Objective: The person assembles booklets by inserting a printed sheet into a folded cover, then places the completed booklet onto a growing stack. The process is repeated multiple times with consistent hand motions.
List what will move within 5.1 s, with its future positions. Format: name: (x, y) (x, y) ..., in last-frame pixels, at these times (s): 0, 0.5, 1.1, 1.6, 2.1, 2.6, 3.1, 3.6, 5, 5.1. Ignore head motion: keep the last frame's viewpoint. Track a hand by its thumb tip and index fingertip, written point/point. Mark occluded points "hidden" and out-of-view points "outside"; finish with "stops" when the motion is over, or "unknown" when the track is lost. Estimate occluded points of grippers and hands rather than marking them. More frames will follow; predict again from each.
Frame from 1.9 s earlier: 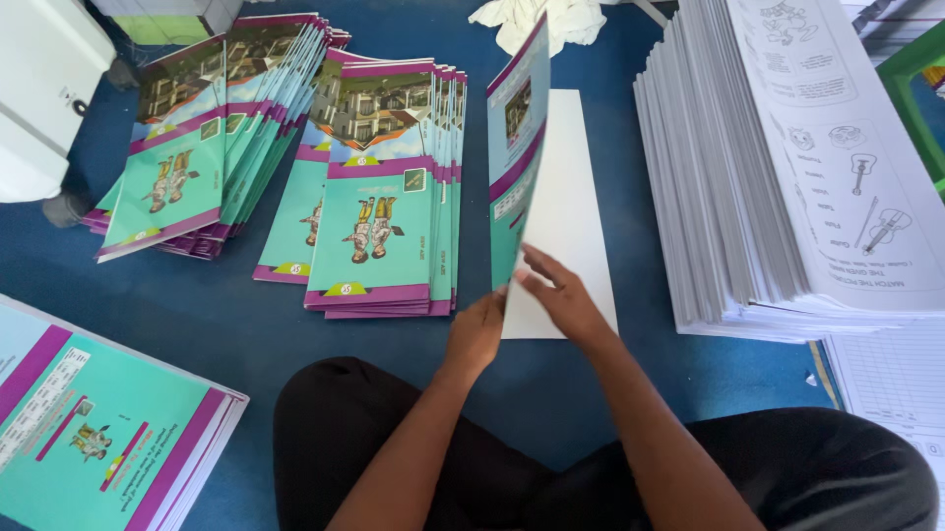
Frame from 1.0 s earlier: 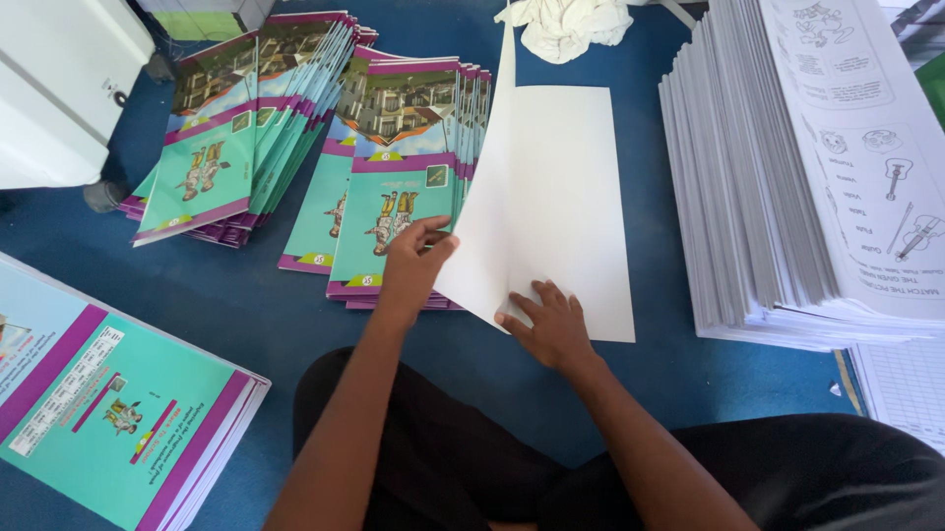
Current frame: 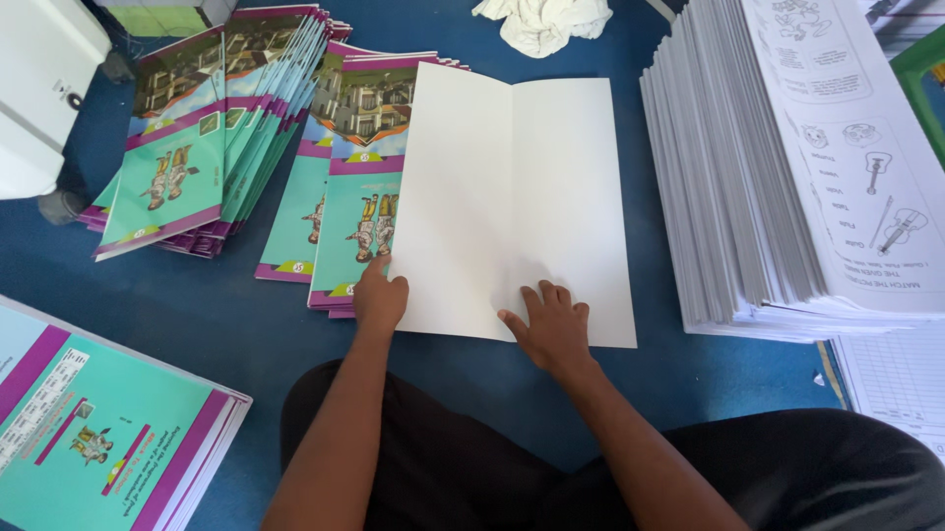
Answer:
folded printed sheets: (839, 128) (839, 128) (839, 128) (842, 137) (819, 143) (797, 148) (799, 137) (783, 141) (798, 168) (797, 166)
left hand: (397, 279)/(385, 258) (404, 265)/(394, 239) (406, 265)/(394, 238) (408, 266)/(395, 242) (407, 268)/(396, 244) (410, 265)/(398, 240) stops
right hand: (503, 313)/(527, 289) (551, 255)/(567, 229) (762, 175)/(795, 140) (804, 182)/(812, 170) (794, 181)/(823, 185) (794, 191)/(852, 222) (789, 195)/(843, 208) (795, 191)/(848, 218) (851, 224)/(855, 241) (850, 216)/(841, 232)

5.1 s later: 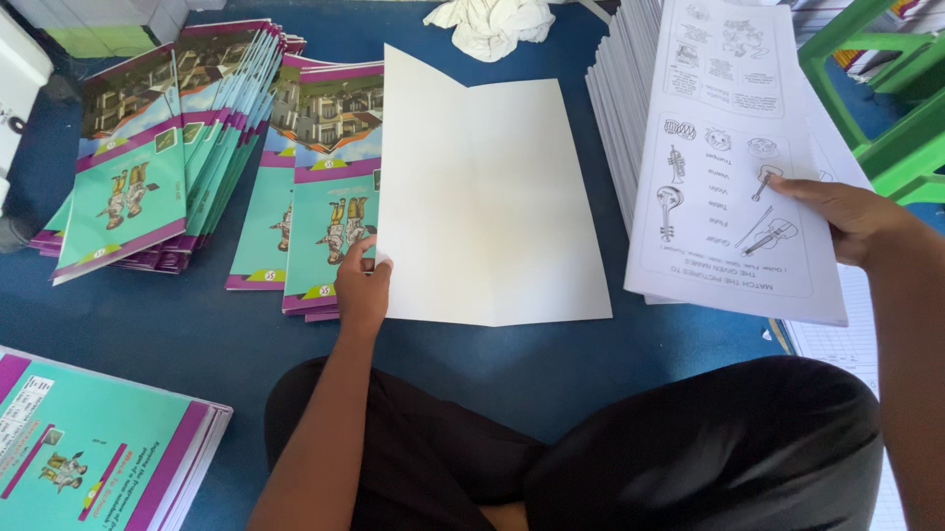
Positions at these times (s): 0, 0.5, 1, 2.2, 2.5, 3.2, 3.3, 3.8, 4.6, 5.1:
teal and purple booklet cover: (481, 199) (481, 200) (465, 206) (484, 197) (505, 191) (526, 201) (526, 202) (516, 208) (518, 214) (511, 136)
folded printed sheets: (728, 142) (703, 128) (556, 172) (536, 191) (556, 195) hidden hidden hidden hidden hidden
left hand: (387, 265)/(375, 240) (406, 251)/(396, 221) (418, 255)/(415, 229) (483, 243)/(486, 218) (483, 248)/(490, 249) (491, 311)/(492, 282) (491, 310)/(492, 282) (482, 277)/(482, 273) (483, 287)/(479, 275) (464, 192)/(462, 186)
right hand: (778, 184)/(773, 200) (745, 157)/(747, 155) (593, 197)/(592, 195) (558, 218)/(557, 213) (558, 226)/(557, 220) (576, 211)/(558, 229) (558, 231)/(554, 233) (555, 243)/(546, 240) (557, 241)/(555, 224) (560, 190)/(557, 164)

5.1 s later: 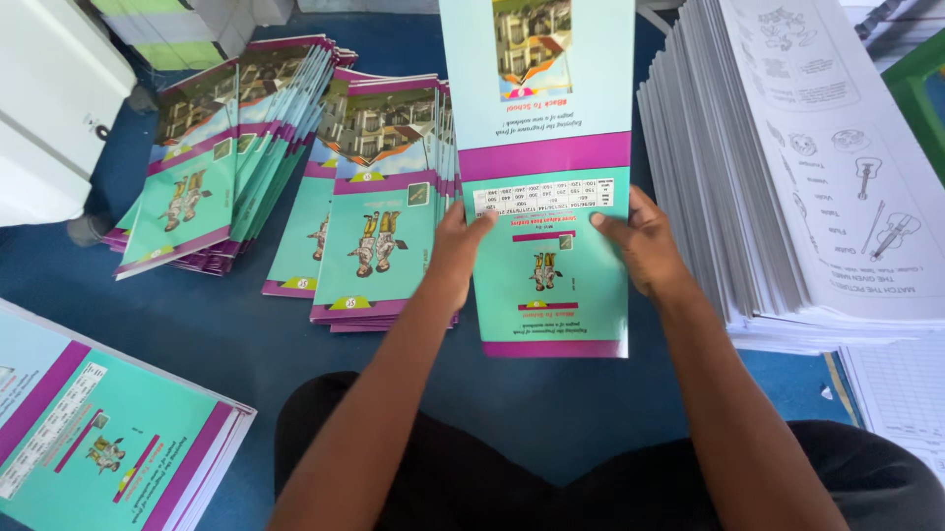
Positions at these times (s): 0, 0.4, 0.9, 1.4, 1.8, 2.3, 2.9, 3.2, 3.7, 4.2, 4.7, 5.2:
teal and purple booklet cover: (545, 159) (566, 158) (575, 164) (581, 167) (578, 167) (570, 162) (336, 99) (207, 131) outside (27, 390) (73, 401) (82, 398)
left hand: (493, 215)/(492, 207) (510, 189)/(510, 166) (515, 196)/(511, 174) (522, 212)/(519, 187) (521, 209)/(515, 181) (516, 209)/(517, 199) (317, 170)/(301, 152) (203, 201)/(195, 187) (8, 317)/outside (34, 426)/(13, 427) (77, 440)/(48, 448) (93, 434)/(36, 459)
right hand: (593, 219)/(592, 189) (612, 209)/(625, 166) (621, 188)/(645, 149) (612, 200)/(634, 163) (610, 202)/(632, 159) (606, 198)/(622, 161) (501, 234)/(491, 210) (424, 241)/(411, 209) (285, 312)/(269, 286) (248, 396)/(232, 365) (267, 407)/(253, 378) (269, 399)/(250, 370)

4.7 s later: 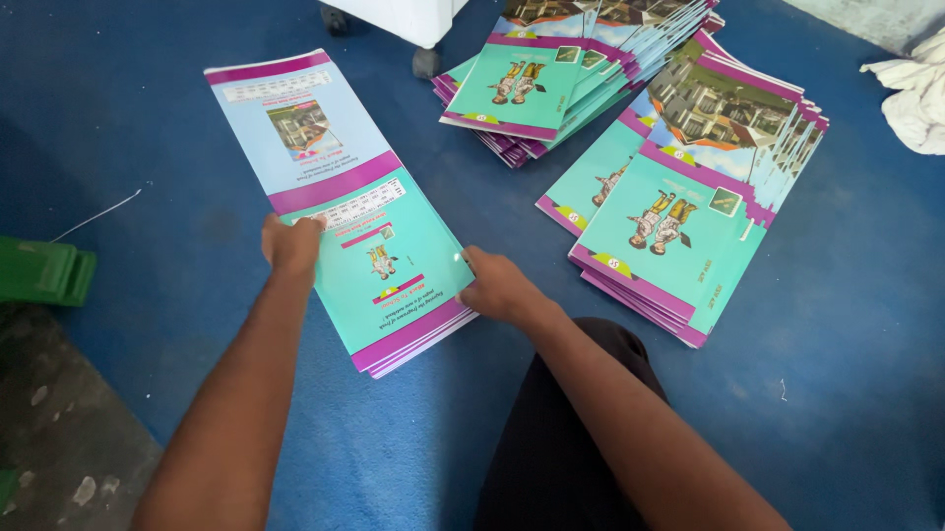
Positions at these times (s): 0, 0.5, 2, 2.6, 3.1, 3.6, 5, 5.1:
teal and purple booklet cover: (337, 190) (342, 192) (349, 204) stops
teal and purple booklet cover: (695, 178) (695, 178) (695, 178) (695, 178) (695, 178) (695, 183) (890, 201) (910, 224)
left hand: (321, 220)/(298, 212) (329, 222)/(286, 213) (529, 190)/(517, 151) (672, 293)/(660, 248) (645, 316)/(632, 267) (646, 296)/(631, 266) (740, 262)/(754, 233) (764, 257)/(776, 231)
right hand: (461, 295)/(462, 264) (467, 291)/(465, 256) (651, 281)/(659, 254) (738, 383)/(753, 357) (712, 389)/(749, 361) (713, 389)/(750, 362) (722, 376)/(750, 361) (733, 368)/(746, 362)

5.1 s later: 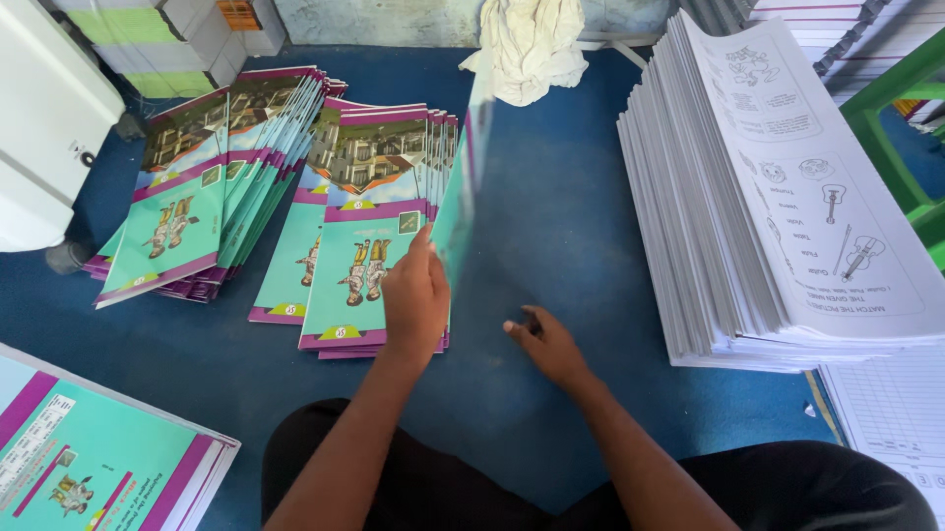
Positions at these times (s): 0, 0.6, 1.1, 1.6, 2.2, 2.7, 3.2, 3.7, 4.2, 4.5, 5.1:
teal and purple booklet cover: (465, 184) (511, 239) (529, 236) (525, 223) (518, 244) (507, 249) (486, 243) (480, 247) stops
folded printed sheets: (797, 168) (797, 168) (797, 168) (797, 168) (797, 168) (797, 168) (797, 168) (797, 168) (797, 168) (797, 168) (777, 168)
left hand: (433, 250)/(429, 226) (443, 308)/(449, 296) (486, 340)/(480, 337) (498, 345)/(489, 328) (483, 328)/(483, 315) (437, 252)/(449, 260) (387, 301)/(380, 289) (393, 299)/(390, 281) (409, 293)/(411, 272) stops
right hand: (508, 326)/(523, 311) (541, 303)/(553, 292) (574, 304)/(591, 282) (568, 270)/(561, 260) (479, 337)/(497, 302) (462, 366)/(493, 328) (466, 365)/(497, 332) (493, 331)/(514, 313) (620, 216)/(634, 185) (728, 223)/(754, 195) (748, 212)/(762, 209)

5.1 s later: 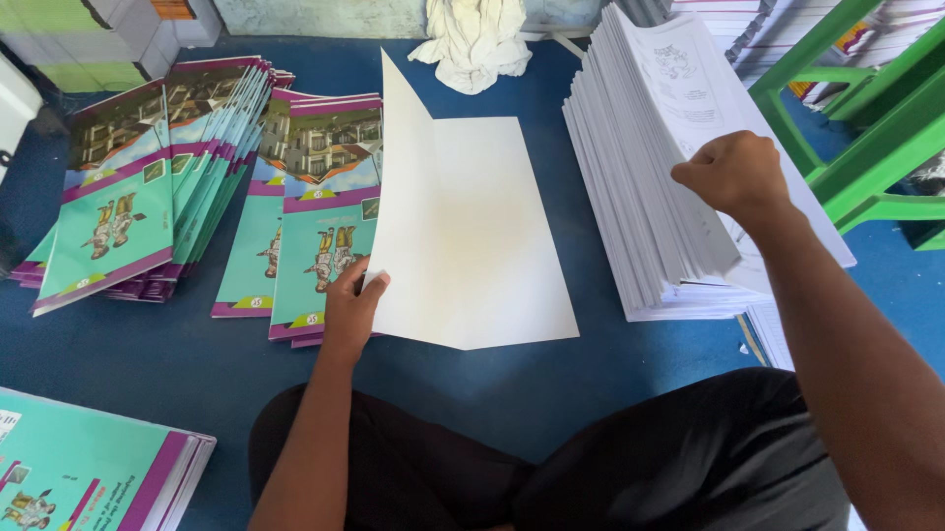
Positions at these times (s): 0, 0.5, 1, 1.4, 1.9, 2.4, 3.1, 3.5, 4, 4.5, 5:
folded printed sheets: (706, 136) (703, 149) (689, 153) (674, 152) (667, 154) (667, 150) (632, 136) (550, 151) (518, 219) (510, 215) (508, 216)
left hand: (387, 277)/(386, 257) (386, 277)/(387, 257) (388, 275)/(389, 255) (390, 274)/(392, 256) (390, 275)/(393, 258) (390, 274)/(392, 255) (397, 276)/(396, 255) (402, 276)/(404, 254) (414, 276)/(411, 255) (415, 274)/(413, 245) (420, 272)/(419, 242)
right hand: (684, 177)/(695, 174) (701, 191)/(756, 211) (692, 200)/(730, 223) (684, 201)/(719, 218) (676, 204)/(711, 214) (700, 183)/(704, 193) (669, 140)/(671, 119) (582, 169)/(579, 149) (556, 239)/(559, 233) (550, 235)/(554, 224) (548, 238)/(553, 223)

